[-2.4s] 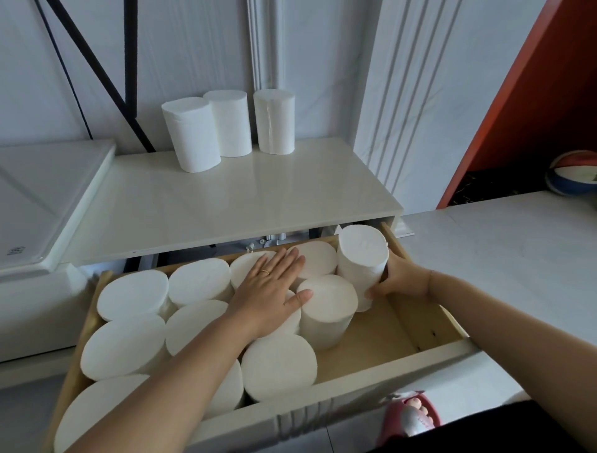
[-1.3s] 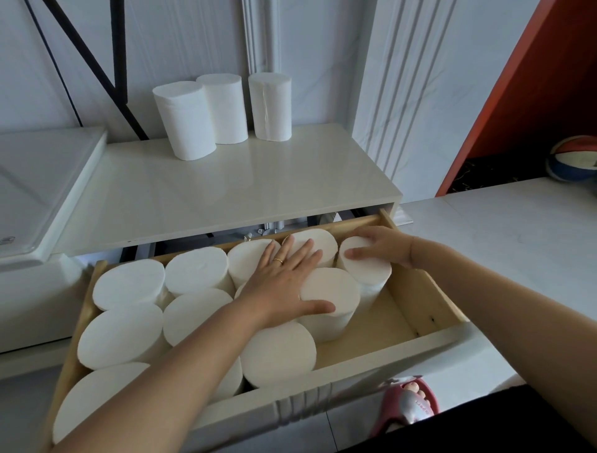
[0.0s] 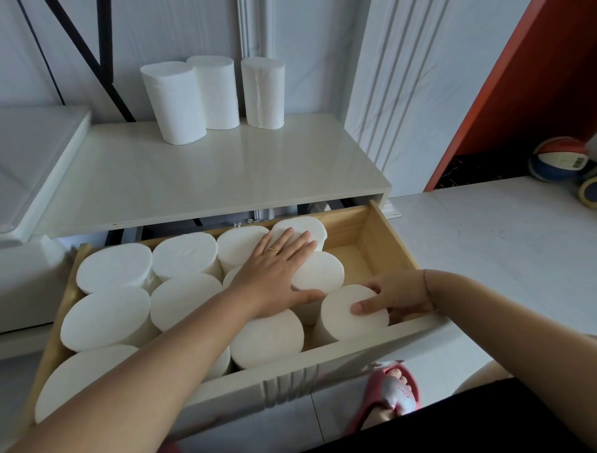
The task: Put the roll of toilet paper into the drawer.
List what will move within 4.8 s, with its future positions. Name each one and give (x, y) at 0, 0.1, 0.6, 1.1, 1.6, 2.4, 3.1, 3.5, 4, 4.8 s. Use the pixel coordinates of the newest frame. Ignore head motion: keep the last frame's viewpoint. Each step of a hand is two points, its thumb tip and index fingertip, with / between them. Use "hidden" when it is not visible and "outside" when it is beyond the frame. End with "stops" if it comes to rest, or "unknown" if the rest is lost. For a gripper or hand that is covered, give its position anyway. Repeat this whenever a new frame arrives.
white toilet paper roll: (351, 317) (350, 317) (342, 320) (339, 319) (330, 319) stops
white toilet paper roll: (174, 103) (174, 103) (174, 103) (174, 103) (174, 103) (174, 103) (174, 103) (173, 99) (176, 108) (291, 164)
left hand: (322, 287)/(315, 234) (322, 287)/(315, 234) (317, 275)/(314, 233) (322, 286)/(314, 232) (333, 270)/(322, 229) (291, 260)/(288, 224) (194, 199)/(180, 182) (191, 200)/(179, 187) (189, 200)/(178, 186) (252, 224)/(241, 193)
right hand: (351, 308)/(345, 304) (349, 307)/(345, 305) (339, 314)/(337, 308) (330, 313)/(338, 309) (337, 306)/(344, 325) (309, 295)/(322, 267) (177, 147)/(217, 118) (150, 110)/(201, 89) (157, 122)/(193, 99) (269, 189)/(300, 154)

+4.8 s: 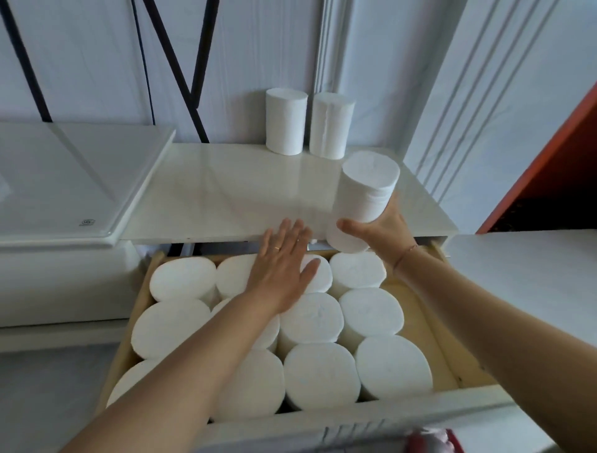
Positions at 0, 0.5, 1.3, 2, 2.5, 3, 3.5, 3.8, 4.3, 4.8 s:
white toilet paper roll: (363, 200) (431, 254) (418, 260) (410, 270) (407, 267) stops
white toilet paper roll: (331, 125) (331, 125) (331, 125) (331, 125) (331, 125) (331, 125) (331, 125) (326, 126) (336, 146) (387, 189)
left hand: (315, 254)/(306, 221) (370, 292)/(367, 258) (368, 291)/(367, 257) (408, 288)/(392, 244) (401, 281)/(389, 238) (352, 238)/(337, 210) (343, 235)/(327, 212) (342, 235)/(326, 212) (341, 234)/(325, 213) (355, 255)/(343, 217)
right hand: (337, 221)/(370, 189) (400, 264)/(448, 239) (446, 230)/(432, 237) (402, 256)/(414, 266) (406, 261)/(424, 249) (347, 172)/(377, 156) (322, 140)/(357, 131) (314, 136)/(342, 128) (327, 165)/(343, 147) (375, 218)/(382, 185)

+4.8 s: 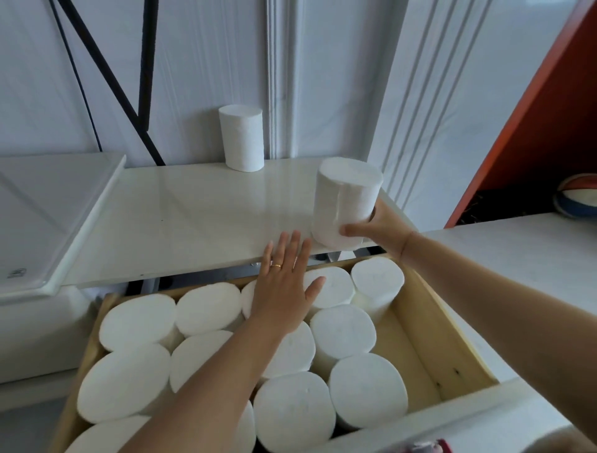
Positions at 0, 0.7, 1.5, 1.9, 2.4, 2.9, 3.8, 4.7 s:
white toilet paper roll: (345, 203) (425, 286) (431, 310) (411, 311) (403, 319) (400, 327) (386, 324) (391, 322)
left hand: (321, 273)/(305, 234) (388, 329)/(367, 274) (413, 340)/(386, 278) (409, 321)/(382, 273) (404, 333)/(377, 276) (405, 333)/(387, 281) (376, 319)/(365, 279) (278, 256)/(255, 227)
right hand: (337, 232)/(342, 198) (430, 324)/(405, 277) (438, 346)/(411, 303) (430, 286)/(391, 273) (420, 293)/(402, 288) (410, 304)/(397, 294) (376, 311)/(379, 276) (255, 178)/(284, 159)

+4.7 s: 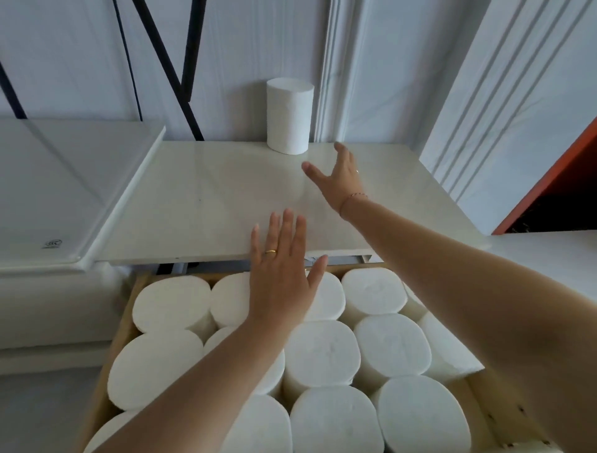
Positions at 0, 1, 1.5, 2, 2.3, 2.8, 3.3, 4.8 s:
white toilet paper roll: (289, 115) (289, 120) (330, 165) (429, 239) (540, 343) (575, 401) (552, 421) (546, 434)
left hand: (324, 253)/(299, 217) (315, 248)/(291, 228) (314, 249)/(291, 228) (353, 285)/(325, 235) (486, 352)/(456, 273) (550, 416)/(506, 317) (535, 399)/(501, 356) outside/(348, 381)
right hand: (302, 162)/(335, 143) (274, 139)/(303, 121) (313, 192)/(341, 163) (406, 278)/(408, 229) (530, 393)/(483, 319) (581, 424)/(505, 336) (517, 377)/(498, 355) (443, 429)/(428, 358)

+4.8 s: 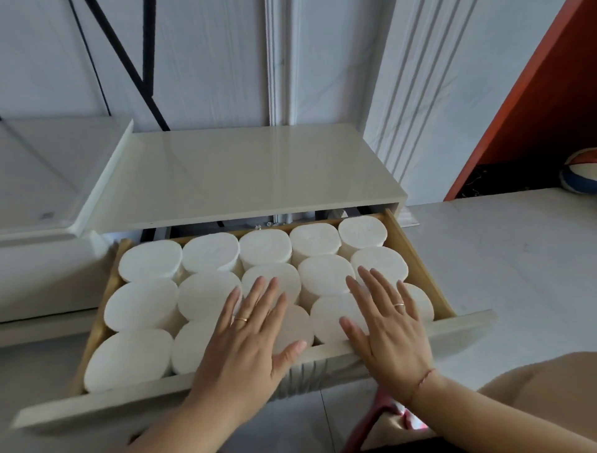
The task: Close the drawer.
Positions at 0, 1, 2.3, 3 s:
wooden drawer with white front: (267, 308) (265, 268) (259, 241) (261, 244)
left hand: (300, 333)/(285, 294) (257, 253)/(241, 224) (249, 200)/(238, 189) (245, 204)/(239, 202)
right hand: (341, 308)/(345, 275) (294, 242)/(307, 211) (289, 194)/(296, 193) (287, 196)/(289, 185)

